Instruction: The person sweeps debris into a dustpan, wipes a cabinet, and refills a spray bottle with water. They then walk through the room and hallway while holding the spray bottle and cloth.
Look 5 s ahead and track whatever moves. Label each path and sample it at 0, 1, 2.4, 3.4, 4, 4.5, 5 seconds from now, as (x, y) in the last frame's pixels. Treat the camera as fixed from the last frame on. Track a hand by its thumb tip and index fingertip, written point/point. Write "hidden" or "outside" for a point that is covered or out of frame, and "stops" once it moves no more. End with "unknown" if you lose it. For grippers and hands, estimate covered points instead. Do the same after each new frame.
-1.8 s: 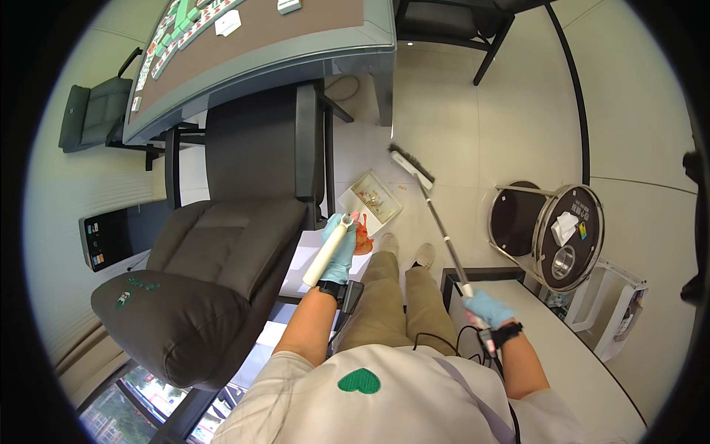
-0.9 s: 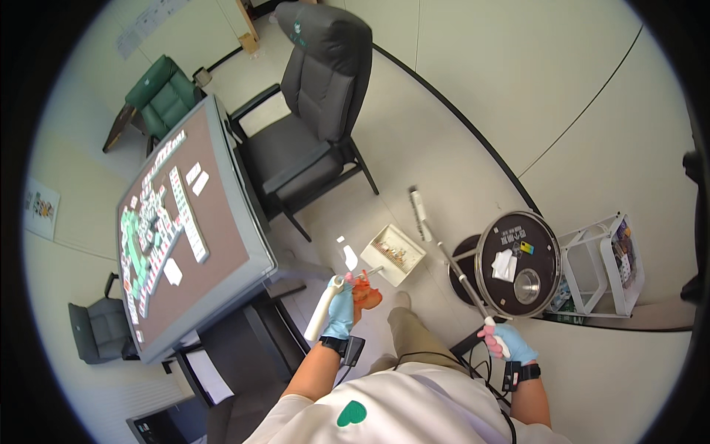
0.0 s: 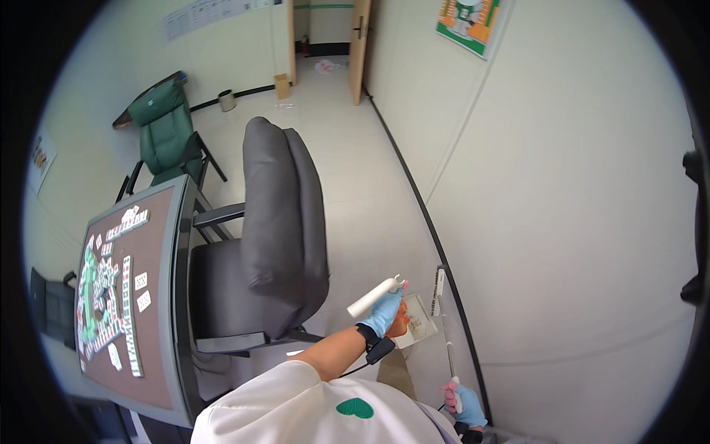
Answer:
white long-handled dustpan: (414, 320) (336, 127) (292, 43) (287, 67) (293, 65) (301, 58) (314, 34)
broom with metal handle: (447, 339) (401, 127) (319, 58) (305, 53) (309, 51) (323, 46) (323, 30)
orange cloth: (398, 322) (326, 135) (276, 57) (272, 91) (267, 84) (274, 63) (316, 36)
left hand: (402, 283)/(403, 295) (311, 123)/(317, 126) (259, 55)/(264, 58) (259, 95)/(263, 94) (255, 86)/(259, 84) (261, 61)/(266, 61) (314, 34)/(313, 34)
right hand: (451, 383)/(443, 390) (420, 129)/(420, 136) (326, 57)/(326, 59) (314, 47)/(315, 50) (318, 46)/(318, 48) (328, 44)/(328, 46) (329, 29)/(330, 31)

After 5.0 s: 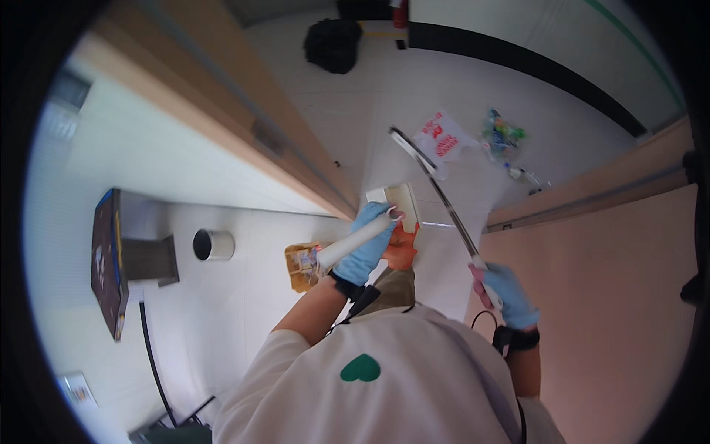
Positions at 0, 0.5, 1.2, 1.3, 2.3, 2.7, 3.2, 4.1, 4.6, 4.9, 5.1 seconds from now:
white long-handled dustpan: (394, 205) (423, 91) (388, 53) (383, 51) (319, 68) (303, 65) (282, 43) (205, 89) (205, 124) (210, 118) (209, 114)
broom with metal handle: (448, 208) (427, 68) (344, 36) (340, 36) (304, 77) (292, 32) (264, 18) (187, 61) (175, 97) (199, 83) (209, 79)
orange cloth: (401, 246) (397, 114) (375, 75) (371, 73) (313, 83) (315, 71) (281, 54) (214, 81) (212, 118) (216, 106) (220, 85)
left hand: (393, 217)/(391, 206) (437, 114)/(442, 91) (378, 67)/(377, 61) (373, 66)/(371, 59) (308, 76)/(311, 76) (308, 63)/(309, 59) (278, 39)/(279, 35) (206, 80)/(206, 80) (203, 116)/(203, 116) (209, 90)/(207, 94) (209, 90)/(210, 92)
right hand: (476, 271)/(476, 283) (452, 90)/(459, 109) (369, 33)/(370, 45) (363, 31)/(364, 44) (321, 48)/(322, 46) (295, 27)/(298, 30) (269, 8)/(272, 10) (187, 56)/(189, 57) (172, 92)/(177, 97) (197, 70)/(201, 77) (214, 51)/(213, 62)

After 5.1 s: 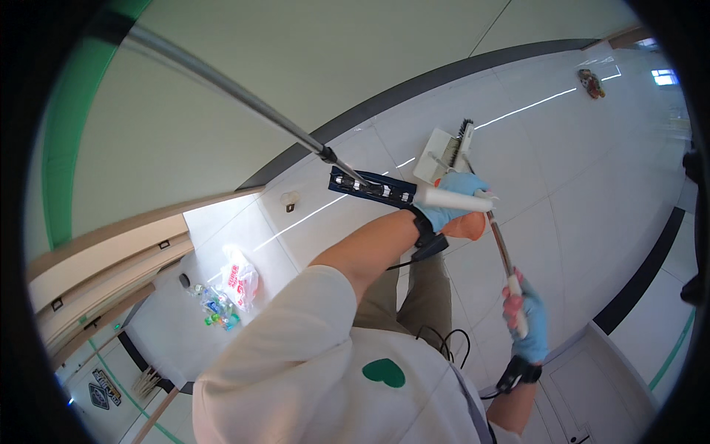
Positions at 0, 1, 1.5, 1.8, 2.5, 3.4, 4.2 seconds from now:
white long-handled dustpan: (442, 158) (306, 292) (306, 294) (307, 294) (284, 303) (239, 348) (137, 315)
broom with metal handle: (494, 228) (454, 239) (374, 327) (379, 335) (346, 331) (283, 342) (180, 263)
orange cloth: (466, 225) (289, 317) (289, 306) (293, 299) (270, 307) (238, 359) (144, 332)
left hand: (484, 203)/(484, 200) (281, 320)/(286, 317) (290, 302)/(293, 300) (288, 299)/(292, 296) (268, 307)/(271, 305) (246, 358)/(247, 356) (141, 332)/(141, 329)
right hand: (513, 298)/(512, 270) (477, 298)/(475, 282) (358, 383)/(370, 369) (366, 399)/(376, 388) (347, 391)/(359, 377) (318, 383)/(322, 368) (207, 294)/(210, 281)

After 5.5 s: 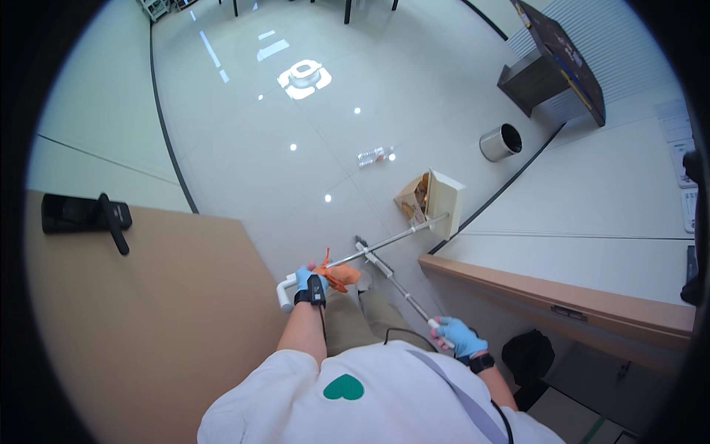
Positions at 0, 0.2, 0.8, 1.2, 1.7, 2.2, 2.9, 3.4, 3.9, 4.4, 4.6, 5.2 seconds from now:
white long-handled dustpan: (444, 206) (457, 202) (393, 263) (417, 359) (484, 362) (517, 349) (549, 293) (552, 236) (548, 238) (538, 232) stops
broom with metal handle: (402, 290) (389, 293) (405, 335) (435, 383) (499, 397) (536, 373) (582, 279) (586, 252) (595, 227) (604, 235) (596, 238) (576, 229)
orange cloth: (337, 274) (326, 256) (358, 192) (453, 381) (515, 396) (549, 379) (590, 296) (583, 261) (579, 239) (578, 232) (577, 226) (564, 263)
left hand: (305, 265)/(312, 262) (293, 245)/(303, 243) (396, 265)/(395, 265) (450, 412)/(456, 407) (505, 421)/(508, 420) (542, 402)/(541, 403) (601, 293)/(601, 285) (590, 254)/(590, 252) (587, 230)/(585, 224) (588, 224)/(587, 219) (588, 224)/(588, 220) (567, 267)/(564, 265)
right hand: (433, 329)/(429, 327) (410, 334)/(408, 335) (420, 368)/(416, 369) (460, 429)/(454, 430) (520, 435)/(512, 438) (559, 411)/(552, 410) (582, 361)/(576, 358) (608, 267)/(610, 259) (617, 236)/(616, 235) (625, 234)/(624, 234) (617, 229)/(616, 229) (609, 221)/(607, 212)

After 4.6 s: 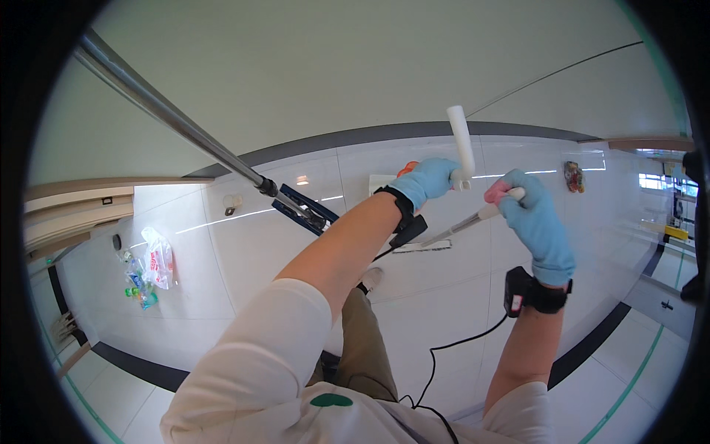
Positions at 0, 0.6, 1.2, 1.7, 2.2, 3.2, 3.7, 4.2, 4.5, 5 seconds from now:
broom with metal handle: (463, 224) (420, 186) (420, 186) hidden hidden hidden hidden hidden hidden hidden
orange cloth: (408, 170) (343, 234) (228, 336) (253, 392) (193, 363) (155, 317) (83, 287) (51, 248) (60, 232) (80, 153)
teal spray bottle: (149, 300) (149, 300) (149, 300) (149, 300) (149, 300) (148, 313) (82, 292) (66, 220) (74, 151) (130, 52)
left hand: (453, 184)/(458, 176) (346, 247)/(347, 241) (234, 359)/(231, 355) (249, 397)/(254, 402) (186, 368)/(191, 368) (152, 315)/(154, 315) (86, 300)/(86, 298) (49, 247)/(47, 240) (59, 214)/(60, 208) (77, 150)/(79, 150)
right hand: (503, 196)/(499, 195) (496, 178)/(511, 163) (271, 271)/(276, 264) (240, 237)/(249, 233) (135, 260)/(140, 256) (135, 304)/(141, 301) (89, 302)/(88, 288) (66, 216)/(65, 195) (73, 144)/(79, 125) (135, 39)/(142, 37)

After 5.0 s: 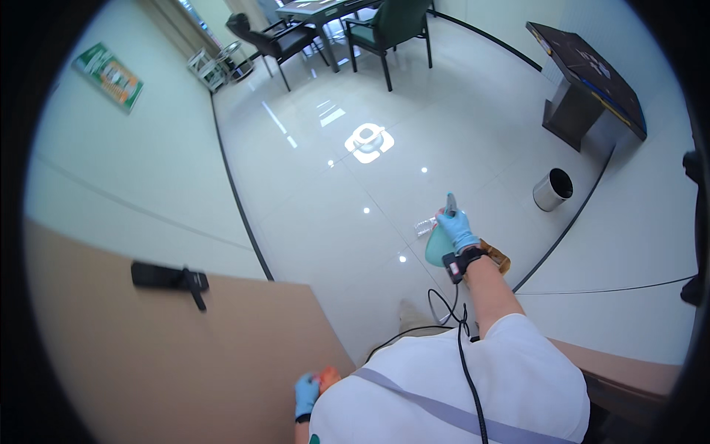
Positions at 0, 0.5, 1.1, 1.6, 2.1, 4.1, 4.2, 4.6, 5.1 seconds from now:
orange cloth: (328, 379) (296, 315) (370, 234) (399, 239) (379, 226) (389, 66) (382, 65) (334, 58) (303, 81)
teal spray bottle: (442, 238) (481, 214) (491, 252) (466, 248) (489, 222) (392, 31) (386, 31) (336, 34) (299, 77)
clear water bottle with red label: (426, 225) (426, 225) (426, 225) (427, 229) (389, 196) (366, 52) (360, 52) (313, 51) (286, 84)
left hand: (317, 377)/(316, 374) (294, 299)/(291, 306) (388, 233)/(390, 232) (415, 245)/(413, 234) (386, 216)/(385, 209) (380, 60)/(367, 66) (374, 59)/(362, 66) (325, 55)/(316, 62) (297, 82)/(291, 91)
right hand: (435, 218)/(438, 215) (492, 194)/(498, 191) (503, 239)/(514, 239) (477, 240)/(479, 245) (501, 216)/(510, 215) (389, 36)/(384, 29) (383, 35)/(378, 29) (334, 35)/(332, 34) (302, 76)/(302, 76)

